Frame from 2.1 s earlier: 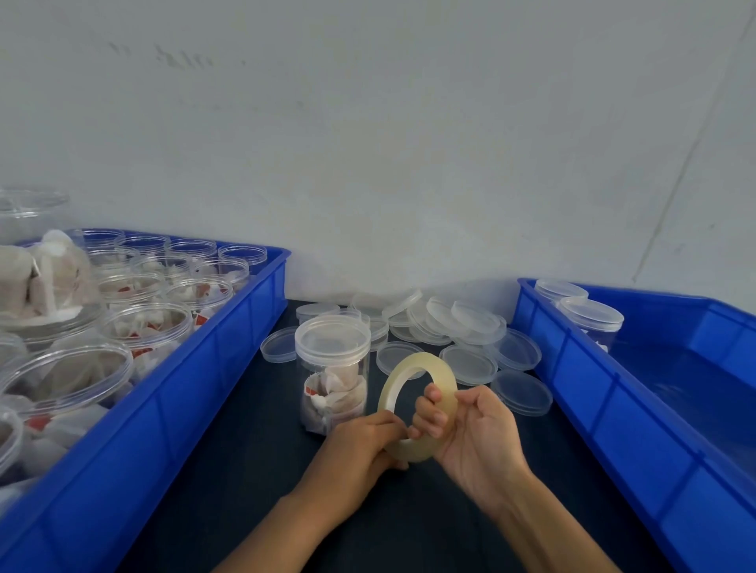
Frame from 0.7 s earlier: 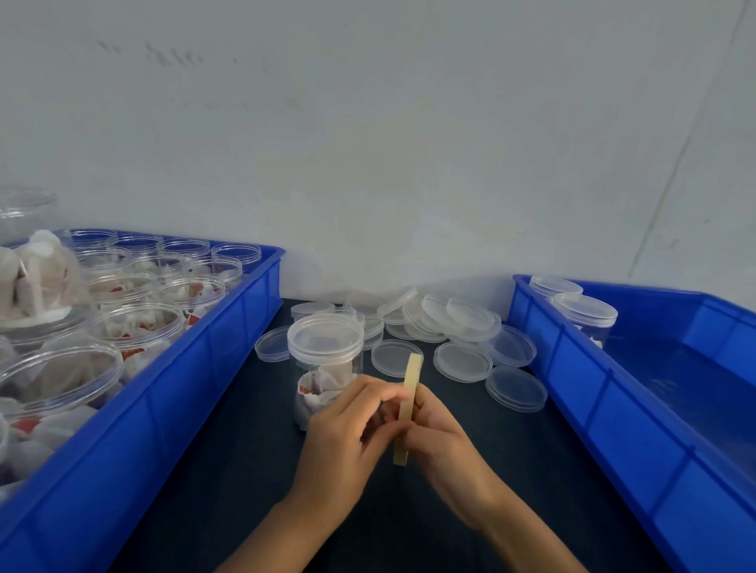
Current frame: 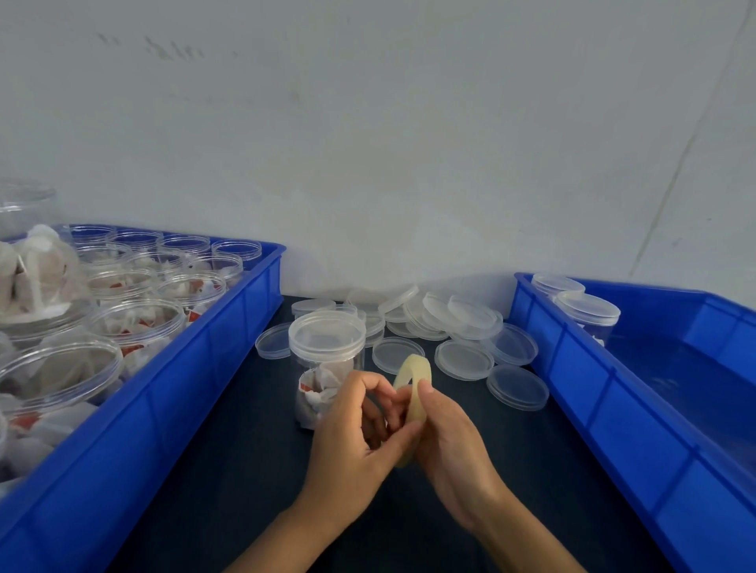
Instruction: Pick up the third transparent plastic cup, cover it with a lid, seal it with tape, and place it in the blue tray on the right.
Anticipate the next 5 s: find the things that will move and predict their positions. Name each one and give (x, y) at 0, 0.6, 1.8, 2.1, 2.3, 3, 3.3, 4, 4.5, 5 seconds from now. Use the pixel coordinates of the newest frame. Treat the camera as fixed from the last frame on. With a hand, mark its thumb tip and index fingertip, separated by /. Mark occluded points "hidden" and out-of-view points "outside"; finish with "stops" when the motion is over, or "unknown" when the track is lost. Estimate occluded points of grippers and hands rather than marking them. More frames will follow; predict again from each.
clear lidded plastic cup of tea bags: (326, 366) (326, 366) (326, 366) (326, 366) (326, 366) (326, 366) (326, 366) (329, 371) (364, 401) (359, 404)
roll of clear yellowish tape: (411, 408) (405, 408) (421, 422) (428, 424) (430, 424) (400, 407) (408, 408) (399, 399) (458, 395) (451, 421)
left hand: (431, 421)/(400, 398) (405, 424)/(406, 394) (394, 405)/(392, 414) (390, 410)/(396, 423) (401, 402)/(401, 416) (360, 376)/(365, 363) (371, 375)/(377, 361) (363, 391)/(303, 322) (380, 390)/(342, 308) (381, 382)/(362, 341)
right hand: (418, 381)/(381, 409) (399, 400)/(377, 375) (395, 380)/(402, 409) (416, 372)/(407, 409) (427, 369)/(395, 425) (386, 409)/(387, 374) (399, 400)/(377, 387) (398, 395)/(403, 423) (426, 369)/(455, 402) (391, 358)/(411, 395)

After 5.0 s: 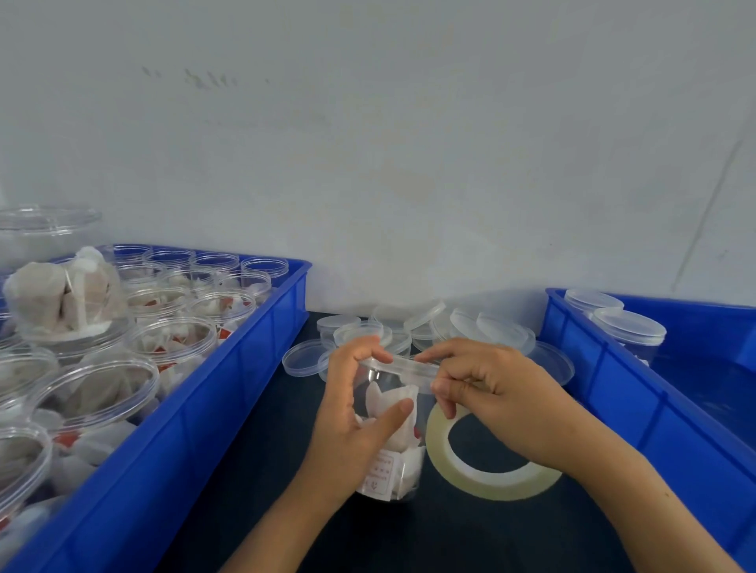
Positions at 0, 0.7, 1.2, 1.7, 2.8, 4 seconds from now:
clear lidded plastic cup of tea bags: (395, 430) (400, 437) (402, 441) (401, 433) (378, 435) (375, 430)
roll of clear yellowish tape: (493, 450) (490, 447) (491, 446) (494, 445) (457, 395) (426, 413)
left hand: (414, 405)/(394, 362) (416, 373)/(408, 383) (413, 375)/(407, 385) (421, 373)/(369, 349) (411, 393)/(379, 358) (420, 392)/(359, 328)
right hand: (426, 380)/(448, 421) (423, 371)/(457, 412) (420, 370)/(431, 377) (420, 370)/(440, 388) (444, 386)/(425, 347) (422, 378)/(403, 351)

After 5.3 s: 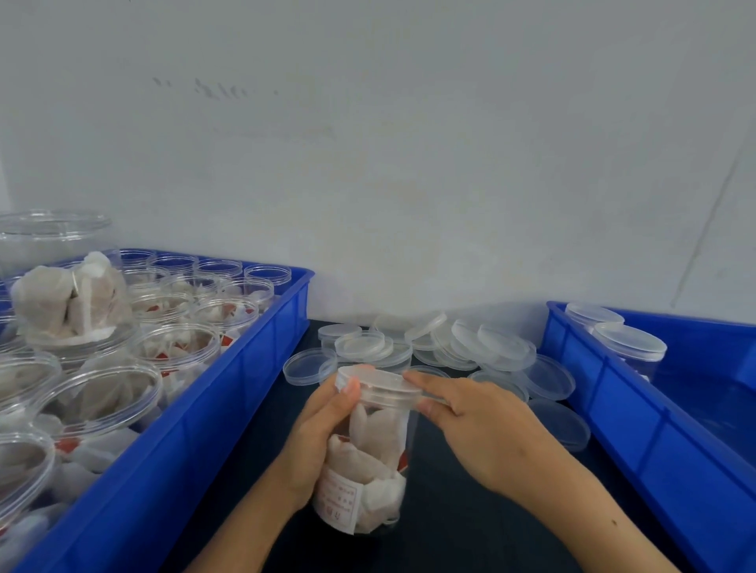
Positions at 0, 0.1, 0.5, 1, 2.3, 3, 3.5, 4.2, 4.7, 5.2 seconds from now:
clear lidded plastic cup of tea bags: (367, 450) (368, 450) (369, 442) (354, 443) (374, 434) (372, 438) (367, 440) (378, 442) (369, 442) (364, 443)
roll of clear yellowish tape: hidden hidden hidden (429, 432) hidden (427, 425) (440, 418) hidden hidden (433, 421)
left hand: (359, 384)/(385, 382) (360, 374)/(381, 374) (406, 395)/(354, 342) (395, 396)/(364, 373) (413, 399)/(364, 357) (409, 403)/(369, 368) (384, 398)/(376, 370) (368, 375)/(371, 361) (398, 399)/(365, 359) (400, 406)/(365, 358)
right hand: (416, 388)/(398, 357) (417, 387)/(396, 358) (403, 384)/(394, 367) (406, 395)/(397, 371) (423, 412)/(410, 345) (403, 391)/(412, 368) (415, 393)/(402, 349) (410, 382)/(396, 359) (411, 388)/(393, 352) (401, 387)/(388, 363)

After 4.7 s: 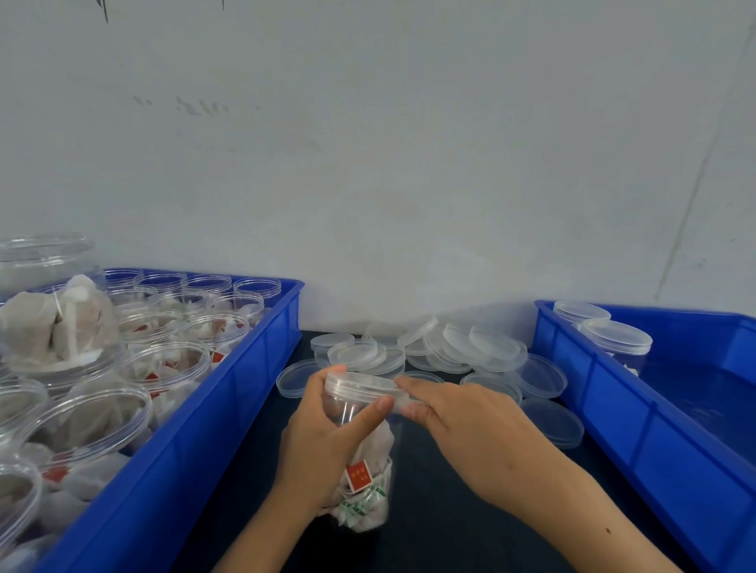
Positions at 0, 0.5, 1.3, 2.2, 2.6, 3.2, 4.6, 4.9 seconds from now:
clear lidded plastic cup of tea bags: (364, 452) (359, 454) (355, 451) (356, 456) (361, 458) (346, 449) (360, 458) (356, 453)
roll of clear yellowish tape: hidden (426, 427) (457, 455) (436, 439) (461, 461) (436, 462) hidden hidden
left hand: (390, 407)/(356, 369) (393, 414)/(357, 368) (390, 423)/(348, 372) (387, 443)/(354, 375) (378, 401)/(357, 387) (385, 412)/(337, 367) (369, 402)/(352, 386) (396, 416)/(352, 362)
right hand: (403, 395)/(384, 361) (393, 395)/(379, 371) (404, 408)/(398, 366) (405, 413)/(396, 359) (400, 403)/(378, 366) (385, 408)/(414, 446) (399, 394)/(424, 436) (384, 400)/(418, 433)

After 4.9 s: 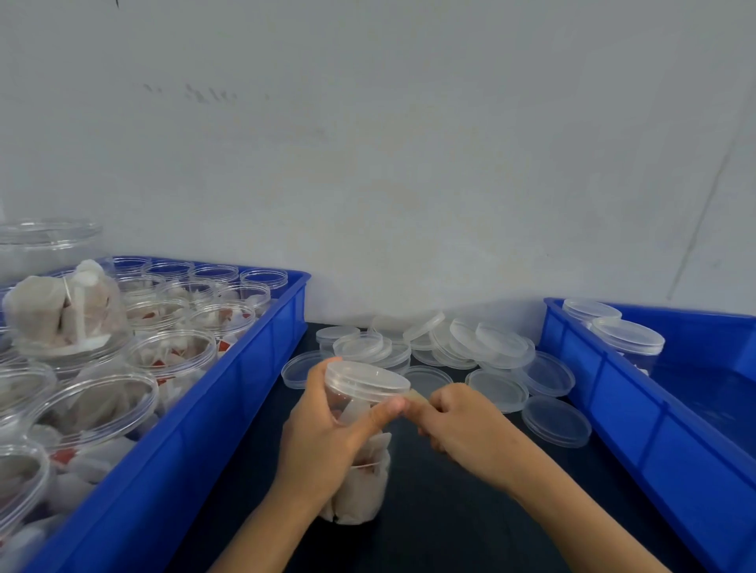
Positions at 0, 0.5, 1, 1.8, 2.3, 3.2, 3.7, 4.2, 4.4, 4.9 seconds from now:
clear lidded plastic cup of tea bags: (361, 444) (342, 441) (355, 453) (352, 443) (351, 448) (361, 452) (358, 443) (351, 418) (357, 413) (366, 416)
roll of clear yellowish tape: hidden (415, 396) (414, 400) (412, 406) (411, 406) (415, 421) (417, 428) (419, 420) (419, 417) (421, 410)
left hand: (403, 409)/(358, 354) (382, 396)/(347, 359) (372, 420)/(356, 367) (391, 410)/(352, 359) (368, 416)/(362, 367) (374, 410)/(361, 374) (404, 414)/(349, 363) (410, 426)/(349, 352) (414, 433)/(355, 354) (420, 447)/(362, 364)
right hand: (390, 392)/(424, 427) (396, 395)/(424, 435) (407, 389)/(438, 425) (390, 401)/(425, 442) (394, 397)/(434, 436) (402, 386)/(444, 411) (397, 393)/(426, 429) (398, 408)/(411, 432) (412, 414)/(423, 433) (422, 418)/(425, 422)

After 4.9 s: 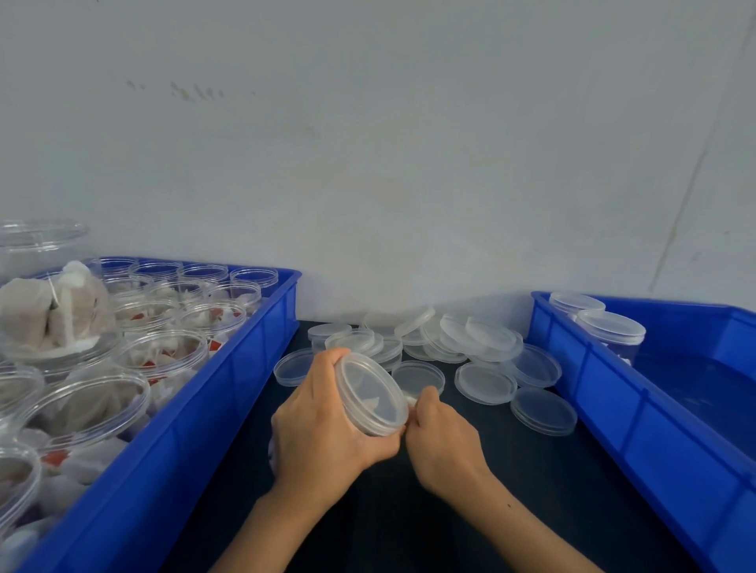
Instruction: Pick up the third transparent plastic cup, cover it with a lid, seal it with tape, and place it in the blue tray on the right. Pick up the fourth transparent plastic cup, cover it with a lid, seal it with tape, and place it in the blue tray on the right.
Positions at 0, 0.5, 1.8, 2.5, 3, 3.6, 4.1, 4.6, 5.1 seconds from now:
clear lidded plastic cup of tea bags: (358, 410) (391, 417) (360, 429) (534, 304) (686, 345) (647, 389) (649, 362) (649, 362) hidden
roll of clear yellowish tape: (412, 403) hidden (439, 425) stops
left hand: (412, 439)/(354, 359) (460, 444)/(389, 351) (402, 410)/(344, 358) (575, 291)/(506, 241) outside/(675, 302) (665, 368)/(628, 337) (594, 347)/(584, 341) (290, 311)/(294, 308) (87, 274)/outside
right hand: (413, 411)/(417, 415) (430, 411)/(443, 404) (389, 385)/(371, 361) (590, 244)/(556, 238) (745, 297)/(718, 289) (675, 355)/(661, 348) (650, 322)/(627, 303) (358, 308)/(344, 315) (132, 286)/(113, 275)

